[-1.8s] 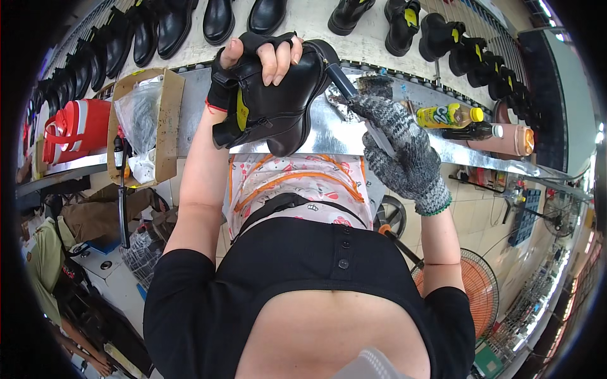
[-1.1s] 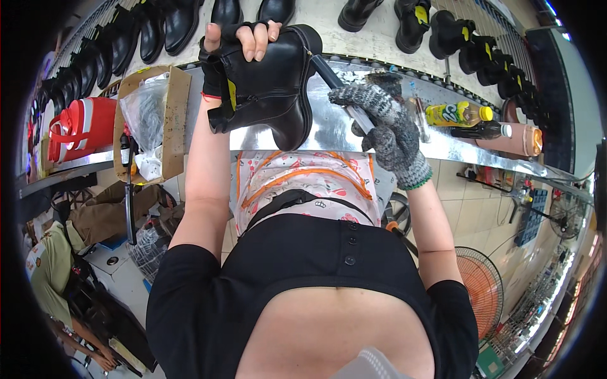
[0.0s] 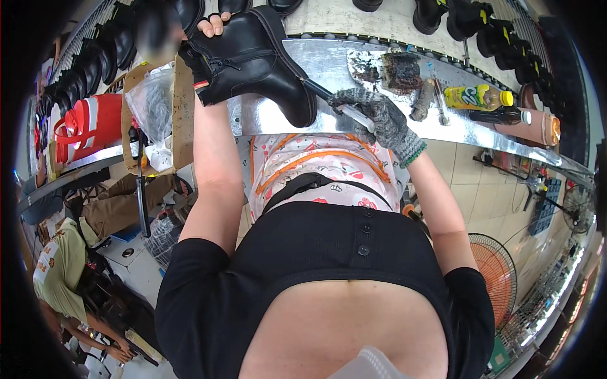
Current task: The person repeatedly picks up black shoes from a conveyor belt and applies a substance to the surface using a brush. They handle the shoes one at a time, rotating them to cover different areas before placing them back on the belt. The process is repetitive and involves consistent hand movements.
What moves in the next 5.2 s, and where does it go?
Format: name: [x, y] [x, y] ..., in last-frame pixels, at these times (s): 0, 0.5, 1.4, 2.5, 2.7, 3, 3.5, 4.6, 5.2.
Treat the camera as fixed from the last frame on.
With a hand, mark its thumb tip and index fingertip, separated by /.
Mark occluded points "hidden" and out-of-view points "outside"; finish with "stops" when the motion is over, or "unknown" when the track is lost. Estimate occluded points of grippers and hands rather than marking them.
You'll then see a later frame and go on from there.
black leather ankle boot: [252, 64] [270, 57] [276, 74] [313, 96] [314, 96] [315, 96] [327, 85] outside outside
syringe applicator with dark liquid: [336, 102] [356, 108] [373, 98] [368, 125] [370, 129] [377, 141] [398, 157] [399, 114] [398, 115]
left hand: [172, 35]/[205, 39] [192, 16]/[217, 9] [239, 64]/[202, 63] [298, 133]/[296, 110] [299, 134]/[296, 112] [307, 129]/[304, 108] [312, 104]/[318, 96] outside outside
right hand: [373, 101]/[334, 101] [403, 95]/[357, 99] [400, 94]/[378, 91] [373, 131]/[368, 118] [376, 136]/[369, 123] [385, 152]/[377, 136] [409, 174]/[398, 155] [392, 118]/[395, 110] [391, 119]/[392, 113]

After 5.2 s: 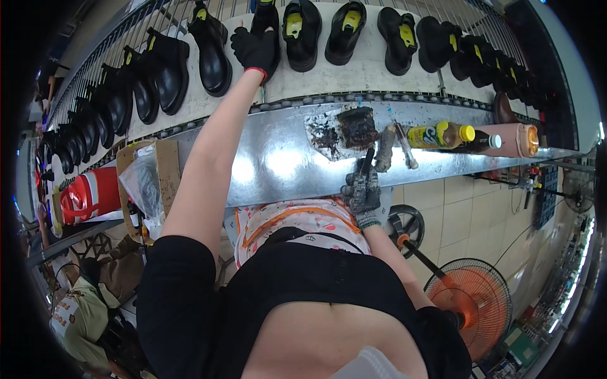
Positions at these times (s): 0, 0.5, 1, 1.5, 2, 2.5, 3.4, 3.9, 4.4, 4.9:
black leather ankle boot: [265, 23] [265, 41] [245, 144] [246, 153] [223, 188] [242, 196] [255, 196] [249, 188] [228, 159] [223, 148]
syringe applicator with dark liquid: [365, 166] [370, 167] [370, 166] [366, 170] [371, 177] [374, 176] [335, 194] [326, 190] [292, 172] [299, 178]
left hand: [271, 28]/[243, 23] [277, 47]/[249, 41] [255, 158]/[231, 147] [220, 75]/[249, 94] [154, 190]/[211, 173] [174, 211]/[234, 193] [175, 217]/[239, 194] [165, 198]/[228, 183] [141, 140]/[188, 145] [143, 126]/[176, 124]
right hand: [358, 172]/[360, 163] [360, 176]/[363, 164] [361, 172]/[365, 160] [360, 178]/[364, 163] [368, 177]/[379, 165] [375, 179]/[377, 171] [357, 223]/[332, 197] [349, 232]/[332, 189] [311, 192]/[295, 172] [307, 189]/[297, 172]

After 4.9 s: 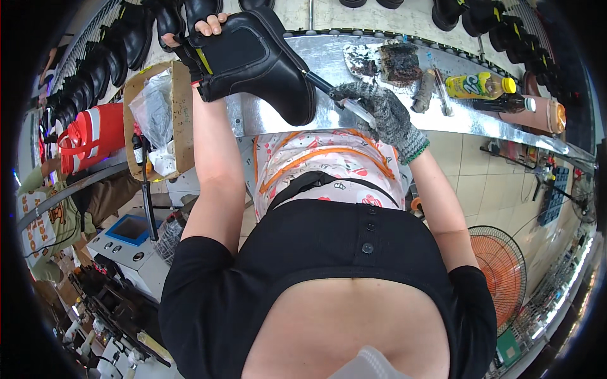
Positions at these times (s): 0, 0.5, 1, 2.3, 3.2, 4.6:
black leather ankle boot: [252, 66] [255, 65] [261, 63] [264, 66] [289, 86] [298, 92]
syringe applicator with dark liquid: [340, 99] [349, 107] [354, 108] [357, 106] [363, 88] [366, 125]
left hand: [162, 43]/[202, 38] [166, 38]/[199, 22] [167, 31]/[190, 7] [197, 47]/[198, 41] [269, 111]/[235, 97] [290, 149]/[282, 120]
right hand: [348, 111]/[337, 93] [359, 111]/[344, 100] [391, 95]/[353, 100] [397, 95]/[357, 99] [370, 98]/[367, 82] [391, 116]/[366, 113]

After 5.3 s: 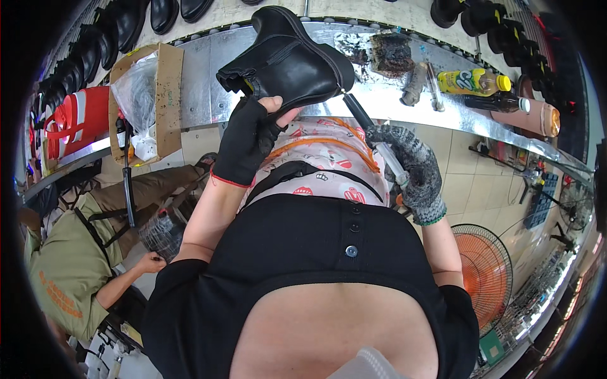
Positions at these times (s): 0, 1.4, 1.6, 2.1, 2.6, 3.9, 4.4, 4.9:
black leather ankle boot: [287, 64] outside stops
black leather ankle boot: hidden outside outside outside [218, 37] [220, 65] [221, 67] [234, 67]
syringe applicator with dark liquid: [375, 137] [395, 103] [394, 105] [379, 101] [392, 101] [395, 106] [404, 99] [359, 60]
left hand: [273, 99]/[284, 85] outside outside outside [238, 71]/[201, 48] [146, 32]/[189, 54] [147, 37]/[195, 62] [166, 26]/[217, 59]
right hand: [391, 153]/[376, 133] [379, 100]/[380, 97] [372, 108]/[374, 99] [365, 101]/[368, 91] [370, 103]/[378, 97] [395, 109]/[411, 91] [407, 107]/[412, 102] [376, 97]/[359, 55]

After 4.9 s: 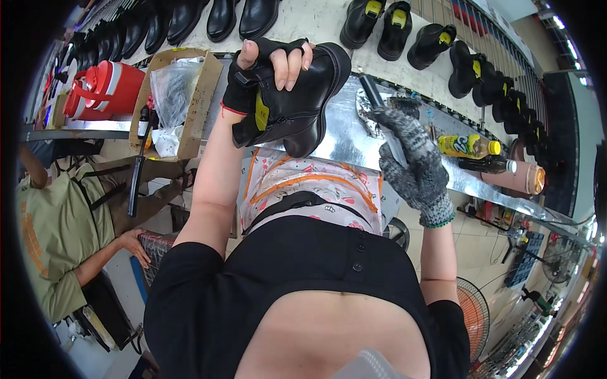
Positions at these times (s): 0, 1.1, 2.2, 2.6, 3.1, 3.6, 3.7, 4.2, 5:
black leather ankle boot: [292, 100] [286, 97] [257, 88] [269, 84] [276, 84] [279, 99] [282, 103] [300, 123] [314, 125]
syringe applicator with dark liquid: [382, 118] [358, 106] [331, 129] [343, 138] [355, 136] [363, 129] [364, 128] [359, 138] [370, 174]
left hand: [243, 41]/[272, 88] [223, 37]/[259, 80] [190, 47]/[222, 56] [206, 32]/[233, 32] [232, 35]/[238, 35] [245, 79]/[212, 70] [252, 92]/[217, 81] [278, 148]/[255, 113] [307, 159]/[302, 139]
right hand: [389, 151]/[383, 115] [371, 144]/[358, 113] [341, 139]/[327, 125] [383, 127]/[342, 132] [401, 127]/[357, 127] [403, 126]/[367, 121] [402, 128]/[368, 121] [368, 145]/[363, 131] [376, 183]/[372, 167]

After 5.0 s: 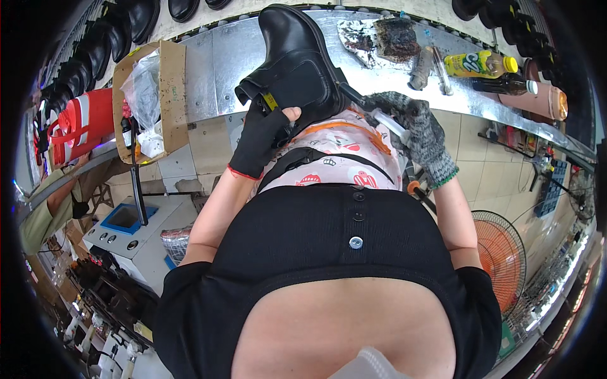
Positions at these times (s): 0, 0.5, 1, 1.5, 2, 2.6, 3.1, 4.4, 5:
black leather ankle boot: [294, 71] [301, 59] [283, 37] outside outside stops
syringe applicator with dark liquid: [372, 110] [391, 123] [390, 96] [399, 81] [397, 82] [400, 76] [397, 72] [415, 83] [428, 82]
left hand: [294, 110]/[286, 89] [291, 80]/[297, 74] [249, 57]/[279, 49] outside [287, 23]/[274, 4] [298, 58]/[291, 37] [293, 58]/[288, 37] [293, 57]/[288, 36] unknown
right hand: [381, 119]/[373, 101] [404, 138]/[391, 119] [386, 123]/[400, 92] [387, 82]/[388, 78] [399, 86]/[391, 79] [382, 86]/[387, 76] [379, 84]/[383, 76] [398, 94]/[403, 90] [403, 85]/[405, 79]

